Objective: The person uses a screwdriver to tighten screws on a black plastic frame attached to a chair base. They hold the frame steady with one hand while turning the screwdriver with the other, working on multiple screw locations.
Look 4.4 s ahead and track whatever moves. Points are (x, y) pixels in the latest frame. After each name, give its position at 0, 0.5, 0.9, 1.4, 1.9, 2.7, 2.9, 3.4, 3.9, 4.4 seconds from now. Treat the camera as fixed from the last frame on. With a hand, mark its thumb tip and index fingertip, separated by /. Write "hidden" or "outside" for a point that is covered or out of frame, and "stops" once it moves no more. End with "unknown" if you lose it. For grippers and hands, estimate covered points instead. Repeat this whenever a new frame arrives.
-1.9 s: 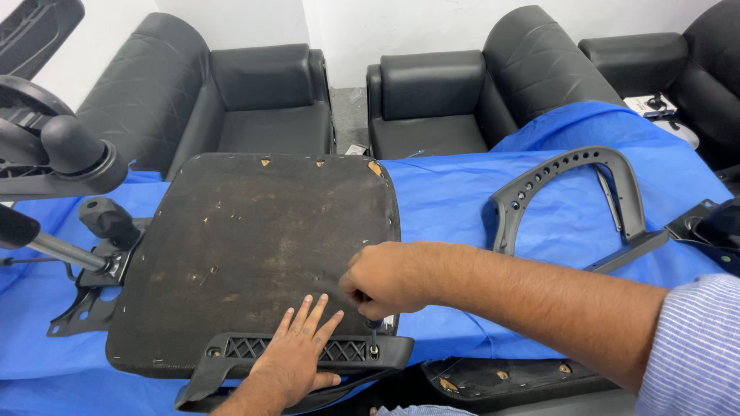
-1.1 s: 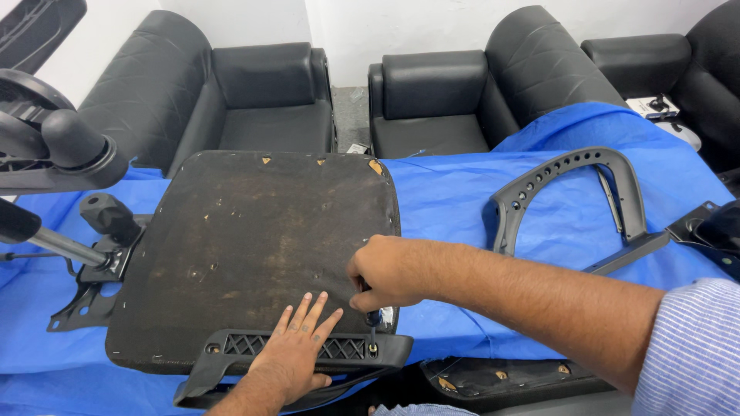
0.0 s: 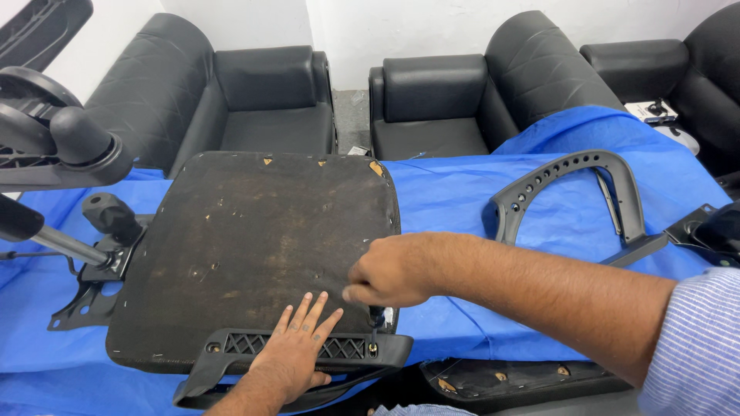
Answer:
right hand: (351, 298)/(370, 295) (366, 303)/(365, 292) (348, 299)/(359, 294) (370, 309)/(366, 299) (367, 310)/(351, 289) (363, 307)/(367, 296) (357, 285)/(345, 270) (371, 304)/(374, 289) (356, 297)/(355, 286) (368, 312)/(368, 300)

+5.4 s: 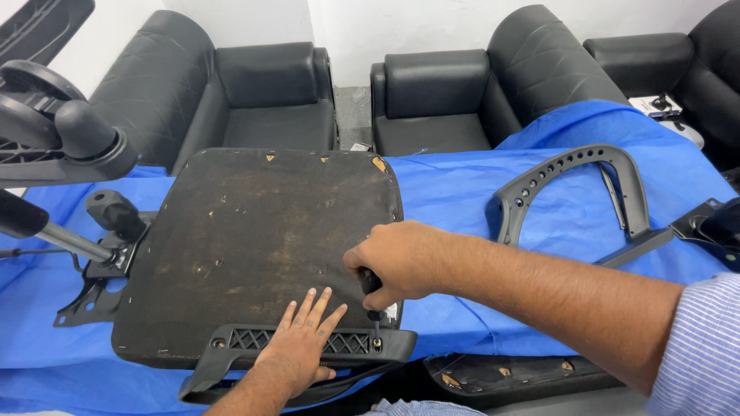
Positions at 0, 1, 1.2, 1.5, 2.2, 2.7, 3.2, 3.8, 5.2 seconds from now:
dark-handled screwdriver: (372, 300) (362, 301) (362, 300) (366, 301) (366, 298) (362, 300) (361, 300) (357, 306) (361, 300)
right hand: (375, 303)/(372, 279) (362, 313)/(348, 288) (356, 314)/(348, 290) (343, 271)/(340, 281) (343, 261)/(337, 287) (338, 263)/(338, 277) (337, 258)/(338, 290) (332, 275)/(331, 305) (337, 267)/(333, 280)

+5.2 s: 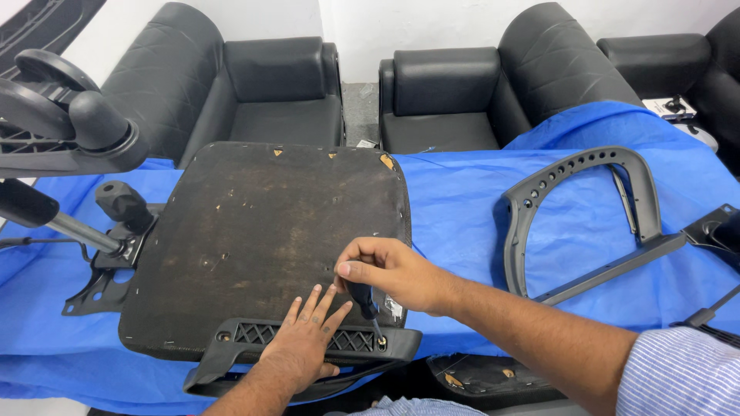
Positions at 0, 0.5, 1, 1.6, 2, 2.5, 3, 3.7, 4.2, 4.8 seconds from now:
left hand: (340, 374)/(347, 303) (340, 374)/(347, 304) (341, 373)/(345, 307) (339, 374)/(348, 304) (338, 375)/(345, 307) (356, 366)/(345, 306) (379, 345)/(373, 336) (381, 346)/(376, 334) (380, 348)/(375, 338) (383, 361)/(380, 327)
right hand: (342, 267)/(337, 279) (336, 275)/(339, 291) (332, 281)/(329, 295) (352, 280)/(360, 280) (357, 310)/(355, 293) (377, 311)/(356, 303) (380, 308)/(361, 297) (384, 314)/(369, 312) (384, 301)/(380, 293) (388, 301)/(380, 299)

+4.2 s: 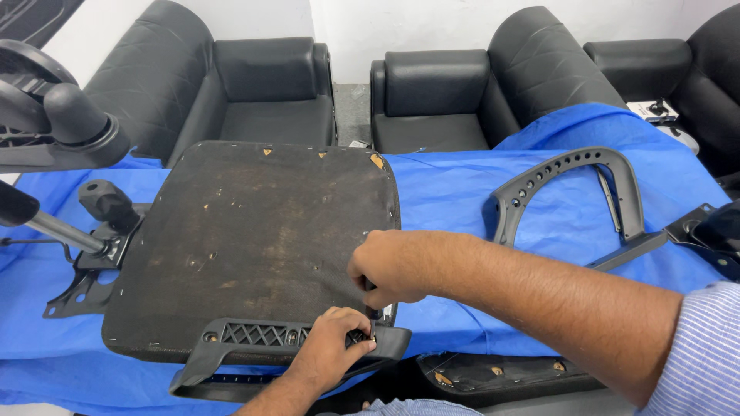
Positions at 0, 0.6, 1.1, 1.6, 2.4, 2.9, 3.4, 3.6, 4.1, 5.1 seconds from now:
right hand: (378, 299)/(374, 291) (382, 299)/(374, 297) (363, 300)/(347, 284) (375, 301)/(365, 294) (366, 292)/(363, 282) (354, 289)/(361, 270) (373, 299)/(367, 294) (346, 295)/(346, 274) (373, 299)/(366, 292) (347, 308)/(359, 285)

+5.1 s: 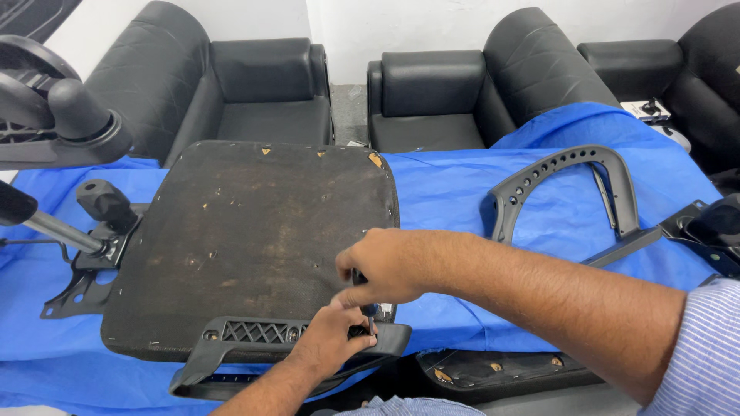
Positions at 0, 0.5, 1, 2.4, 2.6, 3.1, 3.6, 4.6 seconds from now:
left hand: (375, 342)/(371, 335) (377, 344)/(372, 336) (377, 346)/(369, 340) (331, 365)/(346, 299) (330, 365)/(346, 300) (327, 357)/(344, 301) (330, 364)/(346, 299) (331, 363)/(344, 297)
right hand: (348, 304)/(359, 283) (365, 299)/(364, 289) (363, 295)/(366, 276) (359, 304)/(360, 292) (362, 304)/(360, 295) (347, 300)/(354, 285) (355, 298)/(368, 285) (358, 300)/(362, 286)

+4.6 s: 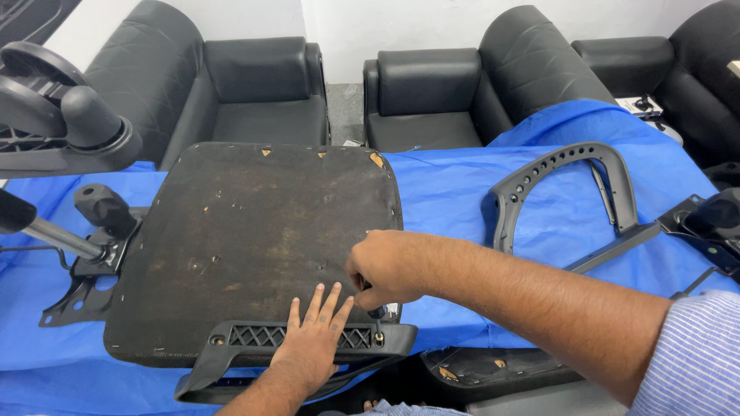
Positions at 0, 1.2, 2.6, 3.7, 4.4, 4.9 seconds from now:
left hand: (336, 366)/(348, 299) (335, 365)/(349, 299) (336, 367)/(348, 299) (334, 367)/(348, 299) (352, 338)/(350, 296) (353, 334)/(337, 286)

